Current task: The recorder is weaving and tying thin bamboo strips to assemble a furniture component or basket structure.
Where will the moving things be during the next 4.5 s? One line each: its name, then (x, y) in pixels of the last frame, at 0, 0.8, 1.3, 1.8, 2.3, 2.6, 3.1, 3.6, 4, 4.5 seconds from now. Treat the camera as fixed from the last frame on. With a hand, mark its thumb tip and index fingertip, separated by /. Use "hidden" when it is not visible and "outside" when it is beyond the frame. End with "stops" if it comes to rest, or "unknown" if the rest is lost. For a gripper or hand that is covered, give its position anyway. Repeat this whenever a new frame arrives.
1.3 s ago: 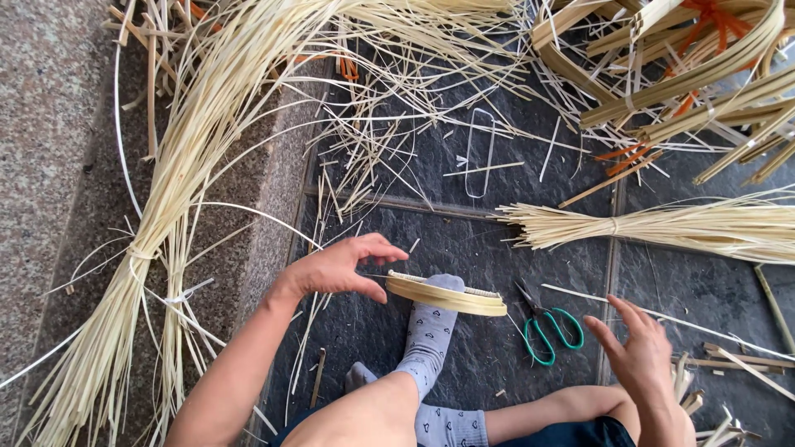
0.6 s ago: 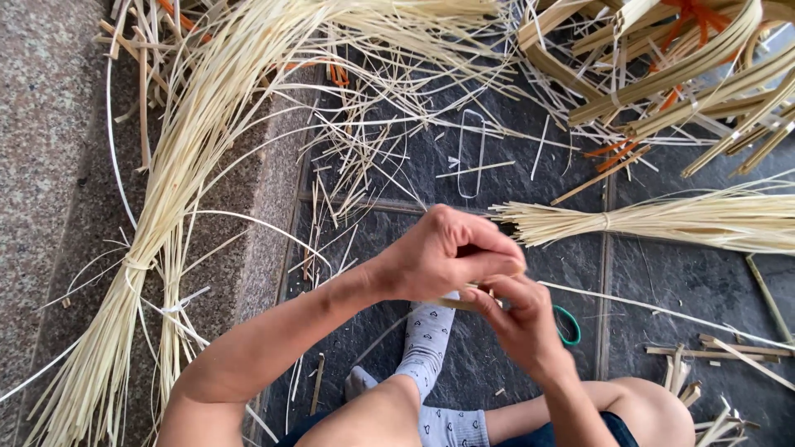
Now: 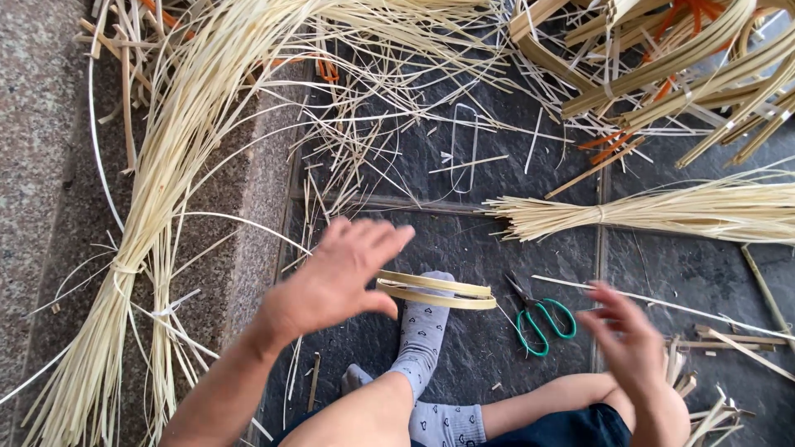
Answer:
curved bamboo strip frame: (435, 292) (446, 299) (429, 297) (435, 302) (448, 300) (452, 298) (457, 298) (438, 301) (427, 303) (424, 306)
left hand: (396, 305)/(403, 221) (395, 291)/(412, 267) (412, 311)/(418, 291) (410, 305)/(419, 302) (427, 300)/(435, 309) (426, 297)/(436, 304) (422, 298)/(428, 309) (394, 298)/(396, 301) (382, 293)/(384, 293) (378, 295)/(382, 294)
right hand: (582, 321)/(597, 284) (482, 303)/(480, 292) (447, 310)/(458, 283) (454, 310)/(457, 288) (450, 317)/(456, 278) (485, 309)/(478, 282) (489, 303)/(485, 282) (680, 240)/(677, 234) (713, 209)/(701, 222) outside

